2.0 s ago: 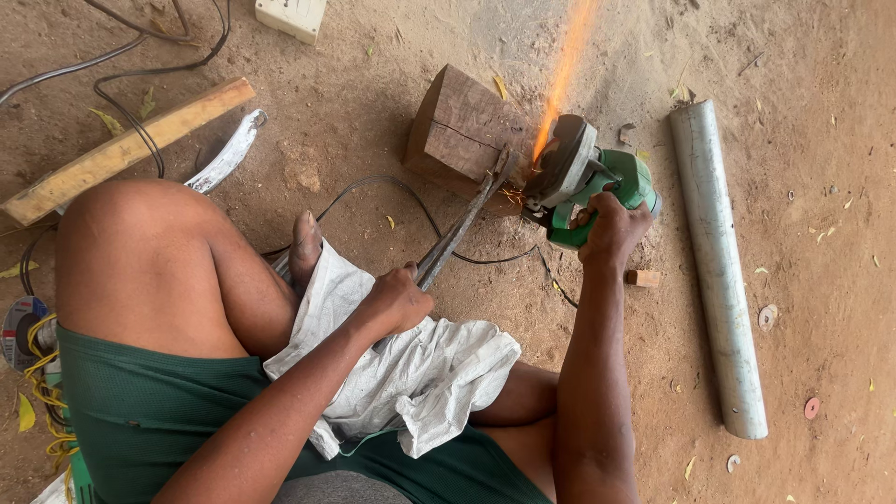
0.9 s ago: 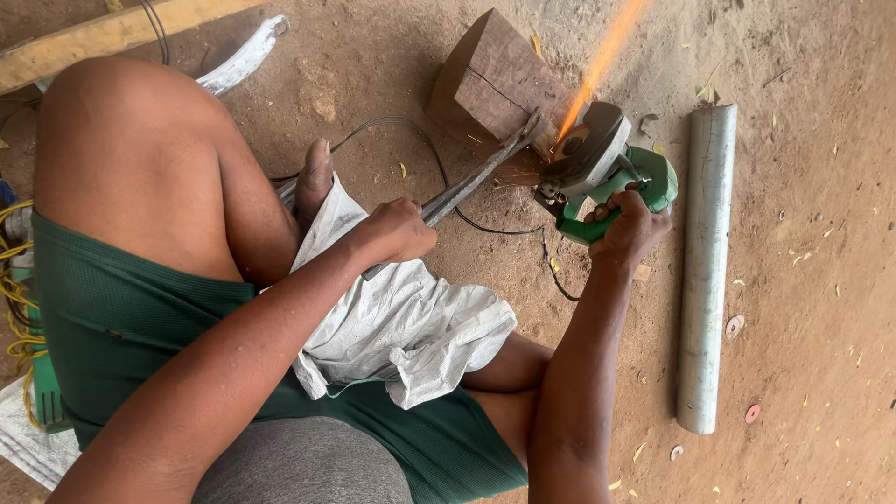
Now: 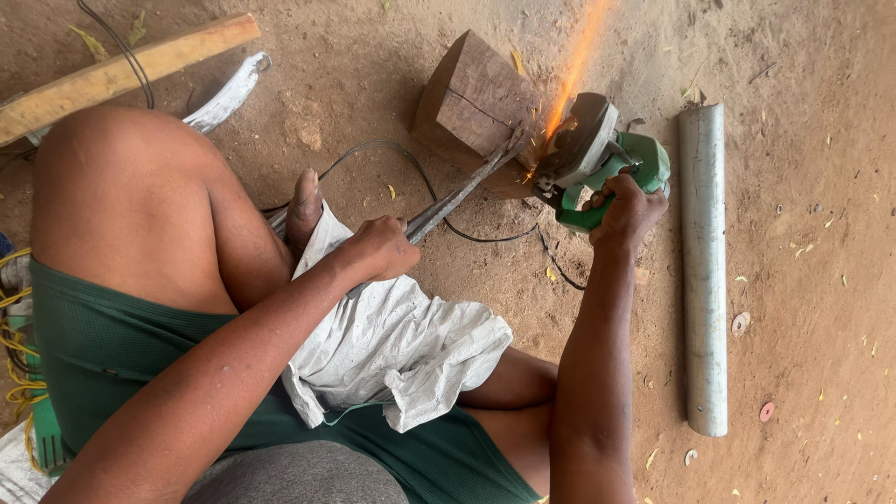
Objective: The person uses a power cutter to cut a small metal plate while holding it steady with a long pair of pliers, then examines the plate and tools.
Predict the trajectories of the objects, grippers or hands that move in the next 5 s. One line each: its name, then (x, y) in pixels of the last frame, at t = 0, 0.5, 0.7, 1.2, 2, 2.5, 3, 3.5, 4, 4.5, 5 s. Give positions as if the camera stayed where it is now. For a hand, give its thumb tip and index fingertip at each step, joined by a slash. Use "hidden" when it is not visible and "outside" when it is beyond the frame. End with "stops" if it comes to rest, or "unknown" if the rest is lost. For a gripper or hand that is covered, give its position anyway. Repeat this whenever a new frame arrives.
green power cutter: (601, 161) (591, 198) (593, 193) (632, 204) (606, 203) (607, 204) (615, 198) (608, 188) (598, 186) (600, 181) (605, 170)
long metal pliers: (454, 200) (454, 197) (453, 195) (442, 187) (449, 182) (455, 197) (464, 209) (469, 220) (478, 219) (477, 220) (470, 220)
left hand: (403, 257)/(394, 222) (401, 242)/(392, 222) (398, 244)/(387, 234) (380, 245)/(380, 221) (392, 239)/(409, 196) (433, 247)/(414, 191) (437, 279)/(414, 235) (441, 283)/(419, 245) (446, 287)/(424, 238) (440, 288)/(420, 238) (428, 293)/(413, 234)
right hand: (614, 182)/(622, 175) (605, 215)/(615, 207) (606, 213)/(616, 209) (651, 228)/(657, 216) (617, 222)/(628, 210) (617, 217)/(624, 207) (625, 219)/(632, 209) (617, 209)/(624, 199) (611, 212)/(620, 207) (611, 204)/(619, 197) (613, 188)/(615, 184)

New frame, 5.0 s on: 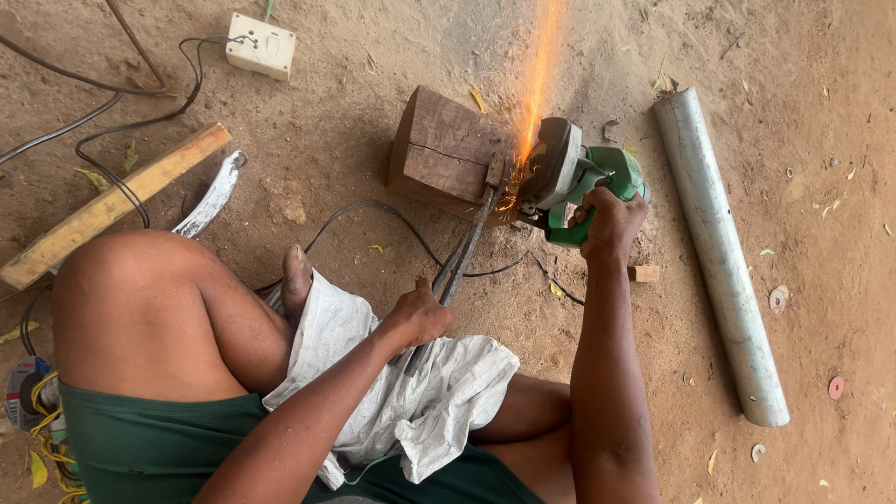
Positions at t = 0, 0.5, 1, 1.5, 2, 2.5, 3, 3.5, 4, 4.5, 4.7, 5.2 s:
green power cutter: (578, 179) (577, 197) (574, 210) (572, 207) (585, 199) (584, 197) (582, 192) (589, 205) (640, 209) (609, 216) (607, 218) (597, 224)
long metal pliers: (465, 252) (462, 239) (459, 238) (452, 236) stops
small rusty metal plate: (501, 171) (505, 163) (511, 167) (506, 161) (511, 167) (511, 167) (510, 163) (514, 163) (530, 176) (529, 176) (525, 179) (520, 175)
left hand: (439, 330)/(416, 276) (436, 312)/(409, 261) (423, 300)/(418, 294) (424, 298)/(417, 292) (419, 302)/(414, 298) (418, 302)/(412, 294) (418, 302)/(414, 287) (419, 298)/(411, 293) (423, 297)/(419, 280) (415, 305)/(415, 283) (414, 307)/(410, 274) (414, 301)/(406, 258)
right hand: (590, 194)/(592, 190) (592, 215)/(597, 209) (588, 225)/(592, 223) (583, 223)/(588, 216) (599, 215)/(604, 210) (594, 214)/(598, 206) (591, 208)/(595, 201) (591, 226)/(603, 216) (654, 229)/(658, 214) (622, 232)/(626, 221) (616, 236)/(622, 224) (613, 234)/(618, 224)

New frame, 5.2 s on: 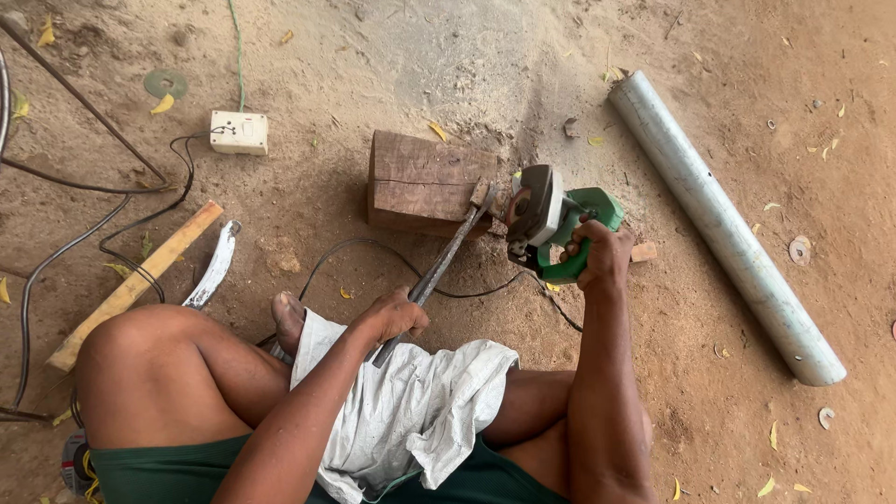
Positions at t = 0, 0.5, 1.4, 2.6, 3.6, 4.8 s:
green power cutter: (561, 223) (558, 217) (550, 226) (548, 239) (550, 214) (547, 200)
left hand: (414, 330)/(404, 294) (414, 334)/(413, 312) (418, 335)/(417, 325) (410, 336)/(409, 318) (409, 337)/(410, 325) (405, 341)/(407, 326)
right hand: (578, 228)/(581, 218) (573, 225)/(574, 217) (568, 236)/(570, 229) (560, 245)/(563, 239) (564, 224)/(568, 218) (562, 210)/(566, 205)

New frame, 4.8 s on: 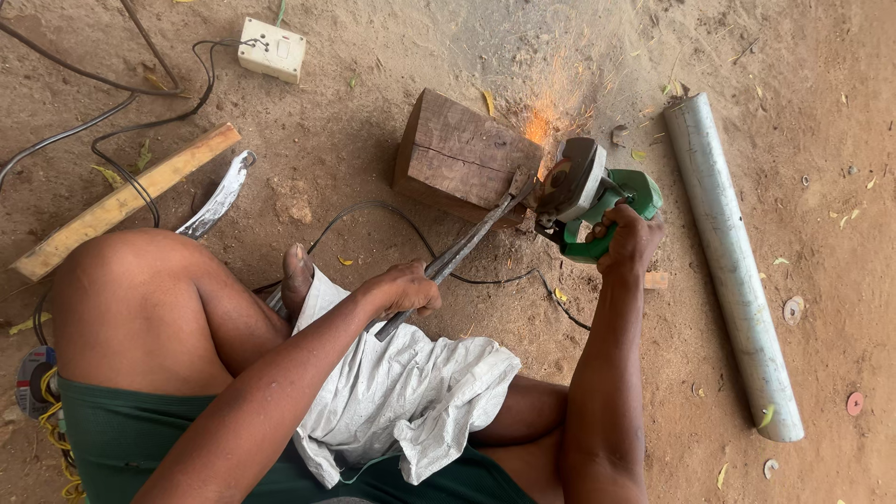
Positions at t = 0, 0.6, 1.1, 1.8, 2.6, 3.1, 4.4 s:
green power cutter: (596, 199) (598, 204) (675, 238) (729, 254) (764, 275) (770, 303) (673, 423)
long metal pliers: (456, 255) (457, 256) (446, 251) (481, 246) (494, 152) (435, 212) (459, 245)
small rusty metal plate: (522, 185) (524, 183) (511, 174) hidden hidden (488, 128) (500, 157)
left hand: (417, 313)/(419, 297) (421, 313)/(419, 292) (414, 304)/(433, 295) (439, 281)/(491, 299) (481, 253)/(484, 196) (416, 275)/(398, 242) (418, 276)/(465, 293)
right hand: (610, 212)/(615, 208) (610, 218)/(613, 215) (679, 244)/(683, 239) (721, 255)/(724, 249) (752, 277)/(756, 276) (764, 305)/(769, 309) unknown

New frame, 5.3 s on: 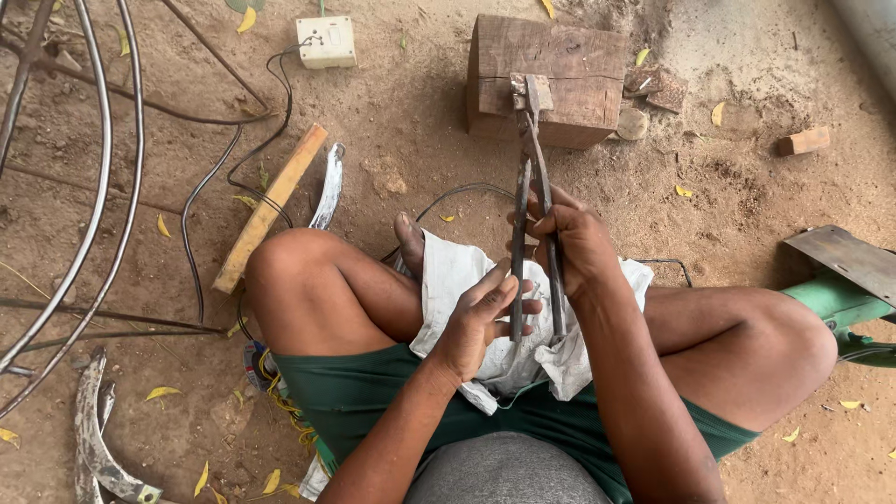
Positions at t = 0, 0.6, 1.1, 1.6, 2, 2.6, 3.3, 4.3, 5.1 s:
long metal pliers: (536, 203) (528, 219) (545, 248) (528, 236) (606, 221) (555, 243) (515, 238) (519, 233) (573, 191)
small rusty metal plate: (531, 92) (543, 106) (550, 114) (576, 97) (576, 97) (576, 97) (576, 97) (515, 100) outside
left hand: (506, 283)/(523, 262) (511, 319)/(487, 269) (529, 359)/(529, 310) (510, 363)/(517, 318) (466, 348)/(467, 304) (474, 349)/(477, 308) (493, 338)/(484, 299) (483, 346)/(471, 300) (530, 344)/(513, 309)
right hand: (537, 227)/(526, 190) (521, 252)/(523, 236) (545, 298)/(530, 267) (534, 298)/(521, 266) (596, 270)/(592, 252) (567, 302)/(550, 277) (528, 297)/(512, 264) (524, 288)/(514, 266) (550, 254)/(569, 179)

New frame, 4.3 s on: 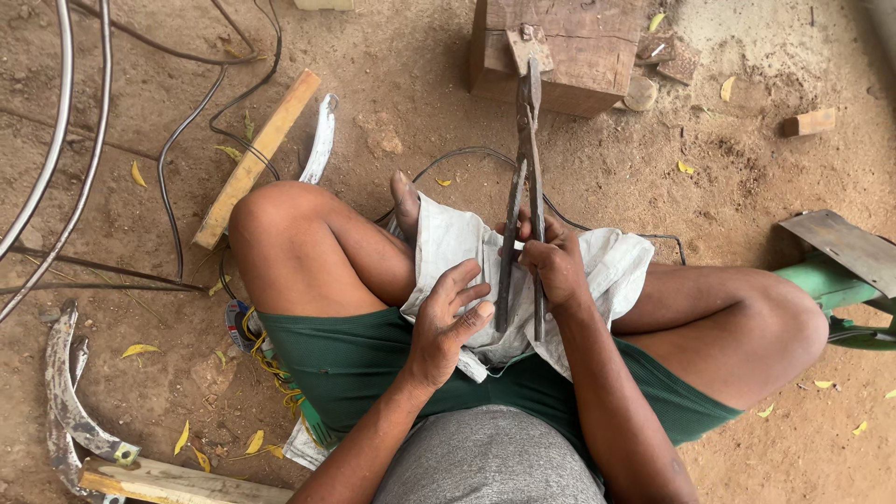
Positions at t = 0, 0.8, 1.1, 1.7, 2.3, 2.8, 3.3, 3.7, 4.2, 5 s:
long metal pliers: (525, 196) (590, 150) (628, 87) (531, 160) (529, 187) (536, 189) (532, 192) (631, 133) (548, 161) (547, 190)
small rusty metal plate: (529, 49) outside outside (552, 8) (550, 46) (550, 46) (550, 46) outside (592, 31) (541, 30)
left hand: (486, 310)/(472, 264) (535, 310)/(515, 274) (544, 263)/(537, 241) (541, 236)/(558, 247) (532, 291)/(518, 277) (541, 300)/(525, 274) (543, 310)/(519, 275) (580, 307)/(564, 225) (547, 273)/(543, 258) (564, 294)/(548, 269)
right hand: (528, 254)/(519, 230) (562, 217)/(584, 137) (583, 178)/(641, 121) (523, 184)/(547, 165) (499, 216)/(500, 202) (513, 228)/(511, 207) (509, 225)/(508, 212) (571, 222)/(581, 173) (524, 185)/(528, 175) (527, 214)/(525, 192)

